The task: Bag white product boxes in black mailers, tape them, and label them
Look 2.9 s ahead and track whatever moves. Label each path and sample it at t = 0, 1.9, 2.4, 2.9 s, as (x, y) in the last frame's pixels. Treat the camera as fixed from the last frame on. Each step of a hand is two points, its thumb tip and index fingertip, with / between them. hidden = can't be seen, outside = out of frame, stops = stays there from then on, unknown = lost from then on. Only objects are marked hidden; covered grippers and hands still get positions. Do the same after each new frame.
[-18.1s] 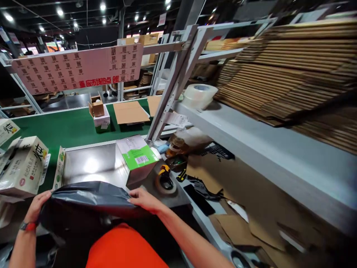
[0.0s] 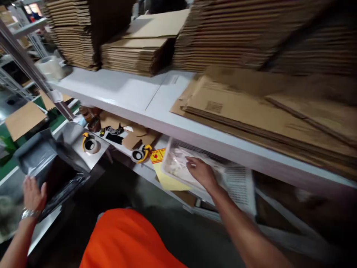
black plastic mailer: (49, 170) (48, 164) (41, 162) (44, 161)
left hand: (51, 179)/(41, 170) (37, 205)/(44, 192) (26, 193)/(36, 193) (26, 198)/(32, 185)

